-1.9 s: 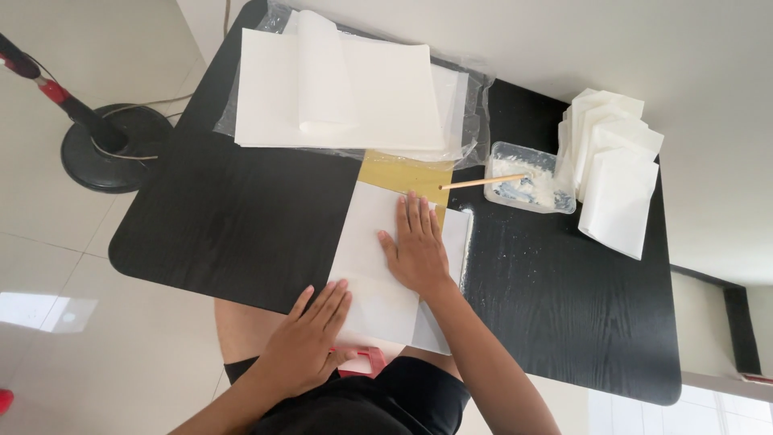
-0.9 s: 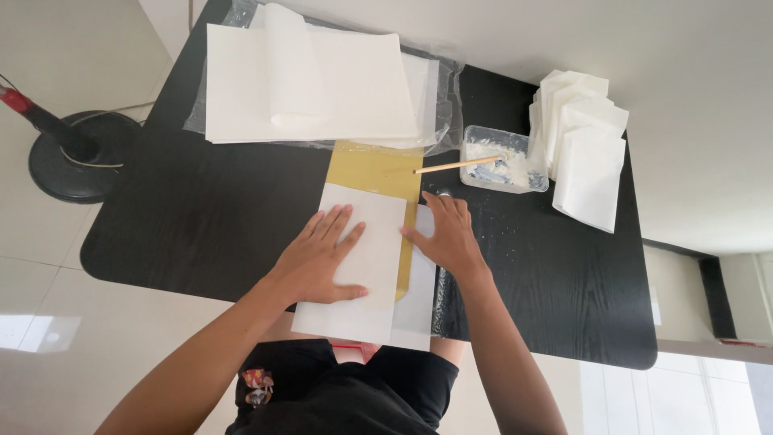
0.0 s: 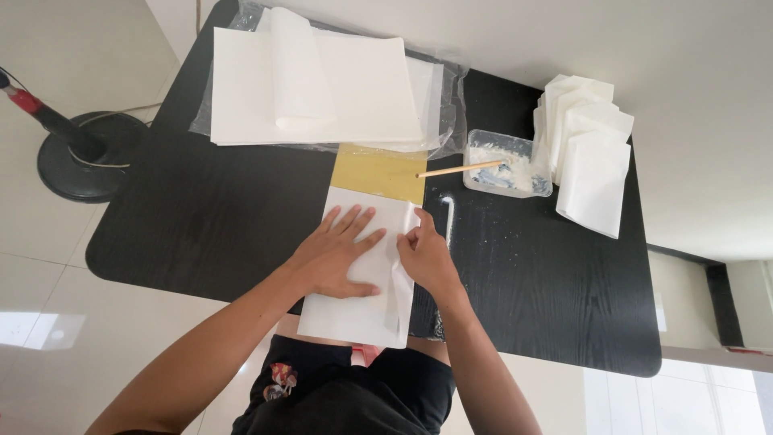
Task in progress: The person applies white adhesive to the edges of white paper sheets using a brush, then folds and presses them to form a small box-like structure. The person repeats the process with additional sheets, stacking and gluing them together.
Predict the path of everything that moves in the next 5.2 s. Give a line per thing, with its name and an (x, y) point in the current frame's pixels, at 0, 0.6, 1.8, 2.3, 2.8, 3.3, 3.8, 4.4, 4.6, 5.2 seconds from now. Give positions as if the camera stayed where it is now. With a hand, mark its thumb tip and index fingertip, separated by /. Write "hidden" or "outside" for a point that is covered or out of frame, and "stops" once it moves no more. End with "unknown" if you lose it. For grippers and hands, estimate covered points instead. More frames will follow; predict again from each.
white paper sheet being folded: (360, 266) (363, 262) (363, 261) (368, 259) (367, 252) (378, 254) stops
wooden glue brush: (463, 168) (463, 168) (463, 168) (463, 168) (463, 168) (463, 168) (536, 119) (558, 113) (555, 115) (611, 121)
left hand: (383, 293)/(387, 232) (405, 285)/(403, 227) (404, 291)/(400, 226) (397, 268)/(401, 223) (399, 251)/(403, 216) (412, 241)/(426, 231) (423, 270)/(436, 226) (420, 286)/(446, 220) (423, 283)/(447, 218) (425, 276)/(438, 227)
right hand: (403, 238)/(417, 212) (421, 251)/(422, 230) (410, 278)/(411, 254) (408, 256)/(417, 220) (401, 331)/(435, 251) (452, 185)/(466, 149) (534, 115)/(526, 114) (558, 106)/(549, 116) (555, 108)/(545, 118) (595, 115)/(597, 109)

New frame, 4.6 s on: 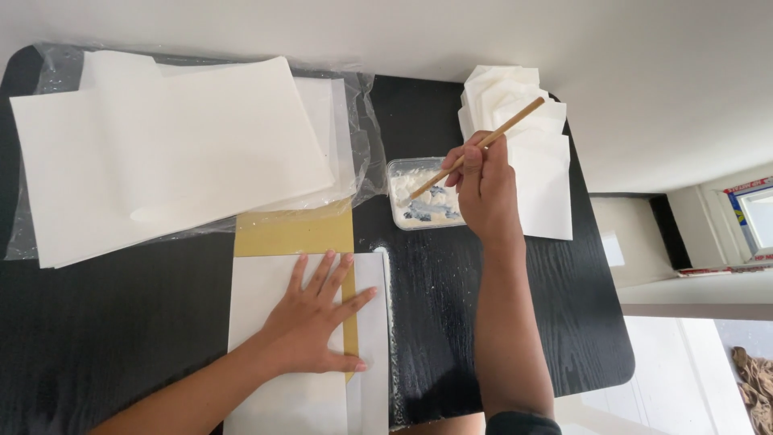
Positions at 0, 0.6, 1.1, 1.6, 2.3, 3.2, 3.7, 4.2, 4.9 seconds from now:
white paper sheet being folded: (308, 344) (306, 351) (304, 357) stops
wooden glue brush: (476, 149) (541, 160) (511, 296) (474, 317) (457, 316) (464, 302) (474, 305) (472, 305) (486, 274)
left hand: (368, 368)/(377, 292) (364, 375)/(372, 297) (360, 380)/(368, 303) (358, 377)/(376, 343) (361, 416)/(372, 329) (361, 413)/(373, 328) (363, 413)/(373, 329) (363, 415)/(374, 334) (362, 411)/(364, 325)
right hand: (473, 145)/(464, 156) (520, 159)/(521, 148) (496, 294)/(481, 279) (454, 311)/(446, 304) (437, 312)/(431, 307) (442, 301)/(435, 301) (454, 305)/(441, 306) (454, 306)/(444, 307) (469, 274)/(455, 271)

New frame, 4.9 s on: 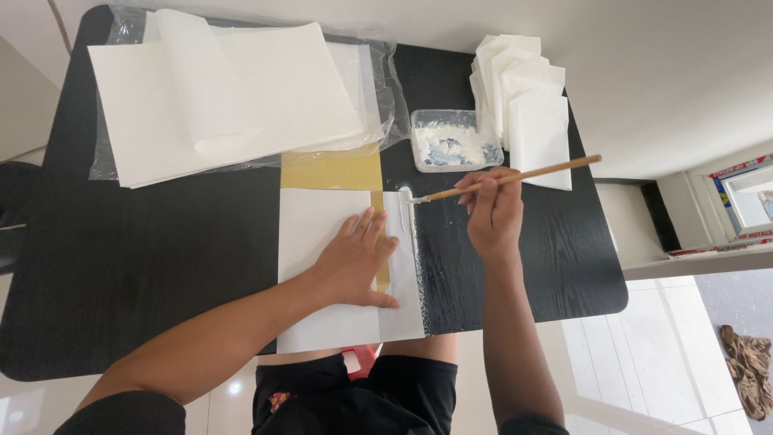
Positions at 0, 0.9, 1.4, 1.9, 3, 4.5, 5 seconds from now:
wooden glue brush: (505, 180) (464, 159) (477, 183) (501, 219) (495, 242) (524, 307) (529, 304)
left hand: (399, 307)/(396, 244) (399, 307)/(387, 238) (401, 310)/(385, 238) (400, 309)/(386, 237) (402, 305)/(383, 233) (403, 313)/(390, 241) (402, 317)/(389, 242)
right hand: (492, 178)/(479, 179) (449, 165)/(444, 171) (459, 189)/(453, 192) (480, 220)/(470, 224) (472, 239)/(462, 242) (479, 290)/(480, 286) (478, 301)/(477, 299)

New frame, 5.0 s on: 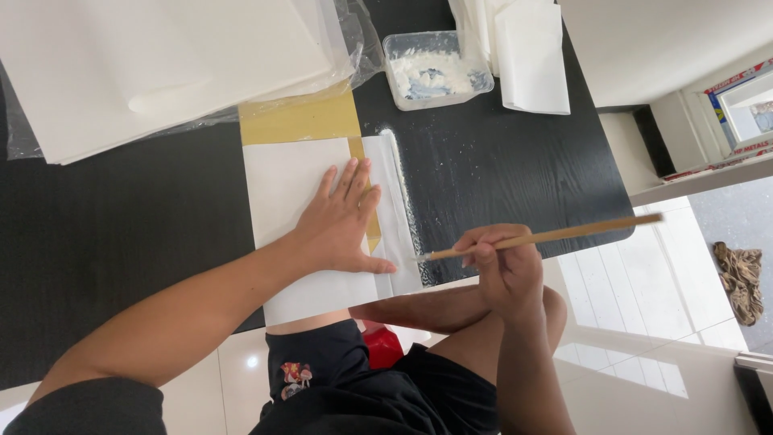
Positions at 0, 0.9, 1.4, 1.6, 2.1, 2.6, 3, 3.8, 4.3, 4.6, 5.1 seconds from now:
wooden glue brush: (537, 238) (541, 259) (521, 260) (576, 271) (524, 294) (544, 274) (516, 263) (479, 151) (462, 119) (467, 139) (484, 173)
right hand: (480, 243)/(478, 241) (484, 249)/(487, 245) (475, 273)/(472, 273) (513, 274)/(508, 259) (452, 277)/(460, 274) (472, 258)/(472, 255) (452, 266)/(456, 271) (433, 171)/(434, 181) (414, 127)/(416, 131) (415, 126)/(418, 127) (429, 186)/(431, 194)

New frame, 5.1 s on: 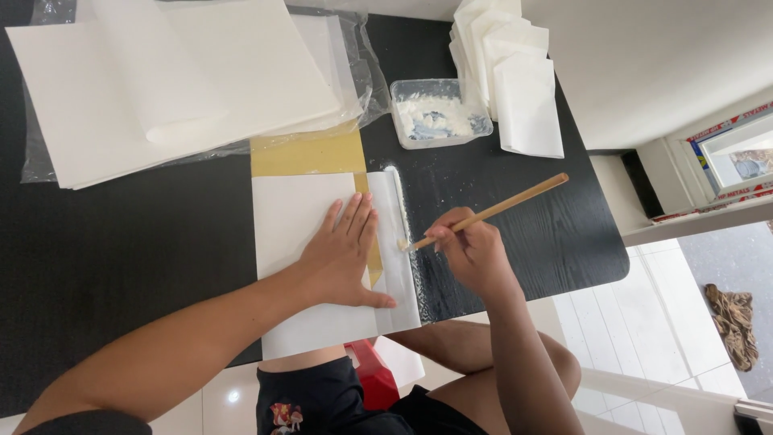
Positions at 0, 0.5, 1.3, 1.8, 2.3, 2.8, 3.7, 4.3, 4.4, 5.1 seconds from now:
wooden glue brush: (486, 214) (485, 256) (491, 137) (476, 156) stops
left hand: (397, 305)/(374, 216) (399, 308)/(375, 217) (398, 308)/(374, 215) (398, 303)/(376, 217) (347, 248)/(312, 181) (345, 258)/(311, 183) (347, 261)/(312, 183) (322, 268)/(307, 210) (323, 265)/(309, 210) (349, 273)/(350, 201)
right hand: (432, 224)/(433, 231) (443, 283)/(443, 288) (470, 124)/(469, 119) (445, 256)/(444, 261) (383, 167)/(373, 166) (358, 159)/(369, 168) (381, 179)/(393, 203) (403, 223)/(378, 211) (411, 224)/(381, 213) (371, 248)/(364, 212)

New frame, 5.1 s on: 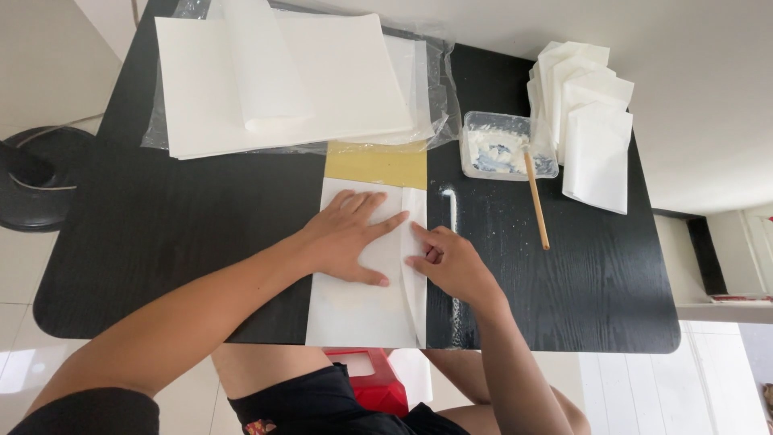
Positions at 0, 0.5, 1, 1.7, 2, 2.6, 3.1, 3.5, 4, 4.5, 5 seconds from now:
left hand: (392, 284)/(405, 216) (390, 292)/(402, 225) (389, 318)/(409, 289) (390, 363)/(400, 334) (392, 381)/(407, 348) (355, 346)/(353, 293) (356, 350)/(350, 297) (355, 345)/(346, 296) (322, 332)/(345, 292) (326, 318)/(345, 285) (344, 284)/(346, 258)
right hand: (415, 264)/(415, 228) (394, 296)/(418, 256) (410, 323)/(408, 296) (417, 282)/(403, 252) (412, 233)/(402, 206) (404, 304)/(405, 255) (392, 364)/(400, 308) (390, 386)/(406, 336) (403, 335)/(396, 293) (413, 321)/(400, 282) (370, 320)/(400, 269)

